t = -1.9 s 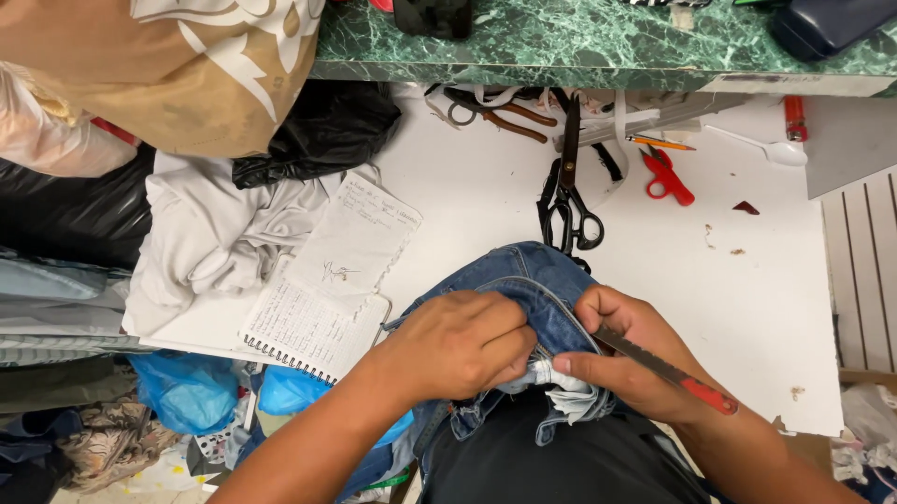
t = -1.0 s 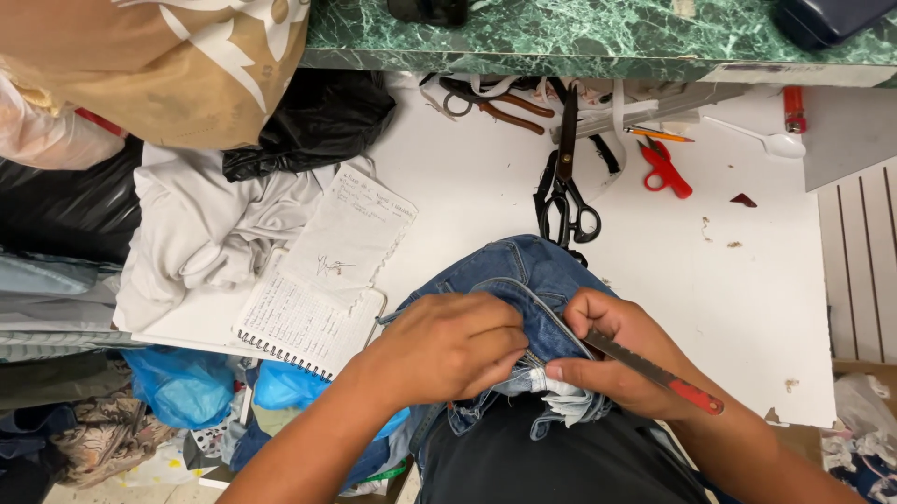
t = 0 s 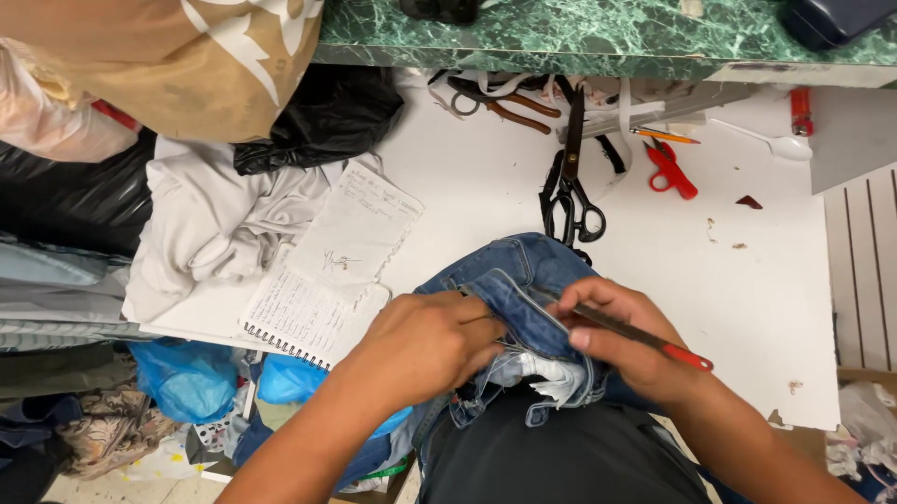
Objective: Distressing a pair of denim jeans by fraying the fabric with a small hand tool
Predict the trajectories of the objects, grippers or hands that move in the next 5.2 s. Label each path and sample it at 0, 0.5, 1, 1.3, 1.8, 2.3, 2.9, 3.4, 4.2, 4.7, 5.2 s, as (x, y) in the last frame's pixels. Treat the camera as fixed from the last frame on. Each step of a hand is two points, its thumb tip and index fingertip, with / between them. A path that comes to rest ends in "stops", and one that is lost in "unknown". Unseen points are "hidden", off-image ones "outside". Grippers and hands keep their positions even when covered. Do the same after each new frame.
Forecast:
blue denim jeans: (524, 311) (510, 291) (480, 328) (492, 331) (521, 331) (516, 330) (509, 333) (497, 347) (566, 326) (544, 325) (503, 332)
red-handled utility knife: (639, 336) (611, 310) (549, 306) (618, 338) (684, 325) (623, 329) (583, 321) (462, 300) (656, 226) (595, 233) (552, 431)
left hand: (497, 345)/(489, 336) (514, 340)/(512, 344) (443, 298)/(451, 283) (305, 304)/(325, 298) (22, 406)/(48, 421) (495, 364)/(480, 360) (373, 390)/(367, 425) (418, 346)/(379, 329) (490, 346)/(497, 331) (378, 402)/(387, 374) (409, 275)/(451, 280)
right hand: (570, 338)/(562, 316) (558, 294)/(551, 328) (493, 349)/(518, 303) (588, 365)/(592, 351) (651, 319)/(647, 332) (612, 346)/(591, 343) (556, 357)/(569, 321) (468, 307)/(458, 303) (617, 245)/(641, 241) (552, 249)/(580, 235) (535, 424)/(491, 430)

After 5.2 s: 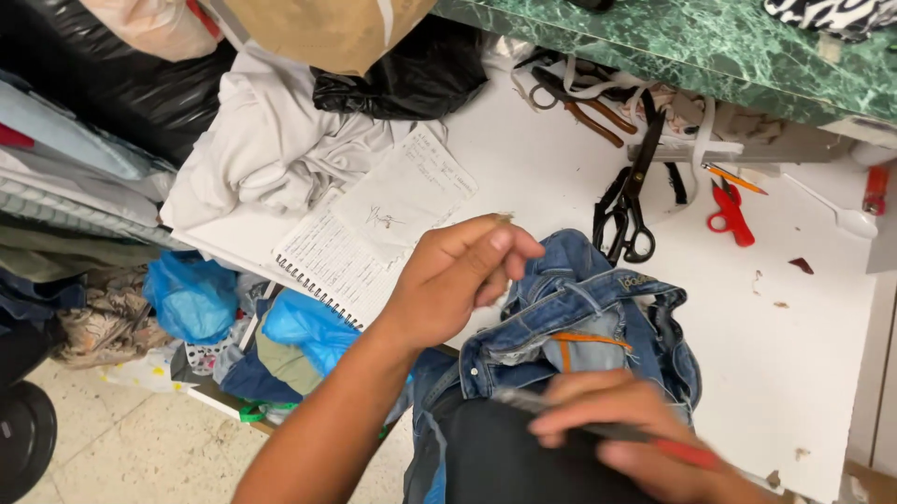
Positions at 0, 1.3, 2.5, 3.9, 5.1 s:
blue denim jeans: (582, 325) (582, 325) (657, 301) (672, 331) (652, 300)
red-handled utility knife: (617, 428) (754, 360) (768, 182) (798, 325) (742, 357)
left hand: (508, 242)/(540, 259) (399, 339)/(423, 355) (607, 362)/(624, 332) (587, 364)/(624, 283) (655, 313)/(669, 307)
right hand: (607, 416)/(545, 414) (714, 368)/(695, 359) (700, 197)/(717, 186) (772, 321)/(751, 321) (727, 306)/(700, 296)

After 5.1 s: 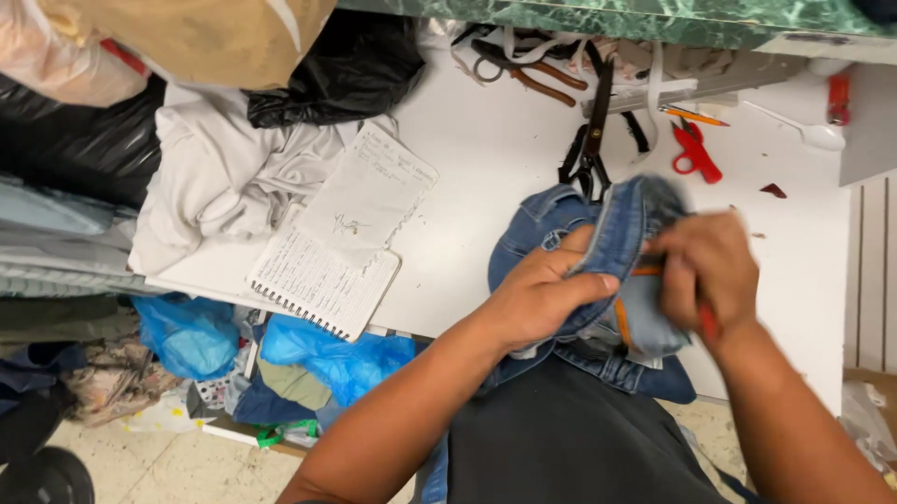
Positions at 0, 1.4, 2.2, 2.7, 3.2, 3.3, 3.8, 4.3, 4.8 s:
blue denim jeans: (603, 266) (554, 275) (558, 278) (561, 269) (516, 252) (516, 252) (512, 262) (468, 251) (444, 273)
red-handled utility knife: (701, 308) (659, 327) hidden hidden hidden hidden (594, 360) (567, 281) (490, 247)
left hand: (608, 278)/(625, 268) (531, 333)/(525, 338) (463, 245)/(453, 280) (424, 199)/(432, 219) (685, 374)/(706, 298) (709, 339)/(737, 345) (478, 256)/(441, 278) (474, 316)/(443, 337) (346, 284)/(359, 310)
right hand: (679, 258)/(653, 252) (593, 314)/(628, 329) outside unknown

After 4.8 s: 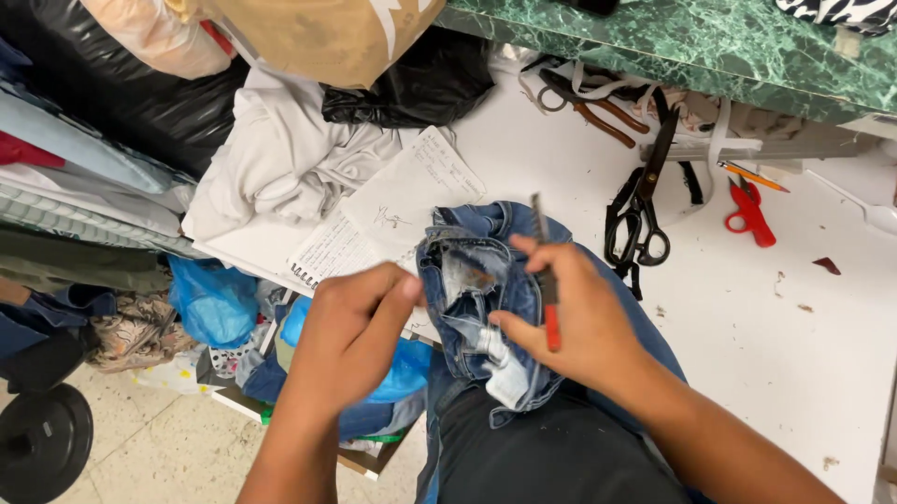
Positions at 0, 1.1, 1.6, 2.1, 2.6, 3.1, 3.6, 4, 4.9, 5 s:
blue denim jeans: (493, 294) (543, 291) (543, 291) (543, 291) (665, 322) (722, 289) (678, 307) (668, 294) stops
red-handled utility knife: (545, 277) (612, 278) (711, 348) hidden hidden hidden hidden hidden hidden hidden
left hand: (415, 292)/(418, 317) (362, 368)/(366, 397) (552, 377)/(576, 361) (414, 247)/(388, 219) (459, 346)/(463, 353) (658, 345)/(673, 317) (614, 339)/(610, 320) (594, 301)/(588, 292) (609, 232)/(597, 239) (632, 278)/(624, 240)
right hand: (502, 321)/(532, 274) (574, 265)/(558, 258) (663, 346)/(678, 346) (870, 356)/outside outside (756, 386)/(750, 348) (609, 432)/(604, 426) (581, 404)/(571, 374) (599, 386)/(590, 376) (640, 397)/(621, 385)

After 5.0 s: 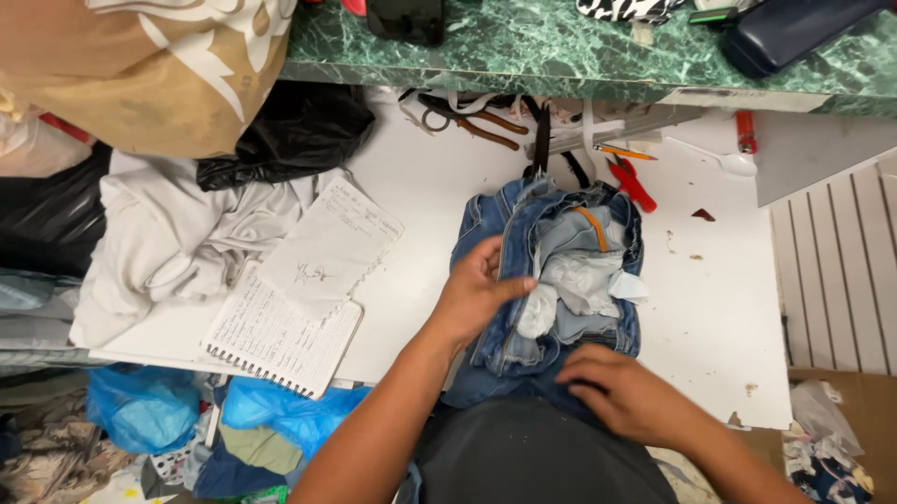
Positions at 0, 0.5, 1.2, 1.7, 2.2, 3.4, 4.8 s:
blue denim jeans: (554, 280) (597, 296) (582, 299) (521, 286) (499, 273) stops
red-handled utility knife: hidden (696, 270) (685, 287) (470, 213) (609, 237) hidden (588, 274)
left hand: (532, 276)/(519, 241) (567, 336)/(571, 255) (540, 343)/(538, 267) (581, 393)/(569, 403) (516, 331)/(497, 352) (475, 359)/(493, 350) (486, 338)/(502, 331)
right hand: (571, 384)/(553, 377) (684, 277)/(688, 267) (675, 294)/(677, 286) (503, 234)/(481, 215) (589, 287)/(590, 271) (533, 324)/(524, 325) (590, 298)/(585, 269)

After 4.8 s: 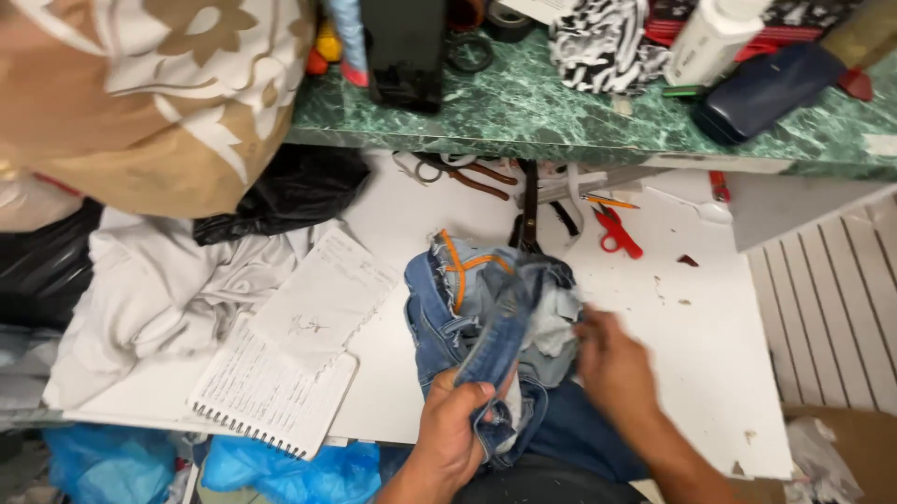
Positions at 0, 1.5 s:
red-handled utility knife: (589, 322) (608, 350)
left hand: (492, 392)/(507, 383) (546, 462)/(531, 397)
right hand: (592, 346)/(585, 316) (631, 386)/(619, 371)

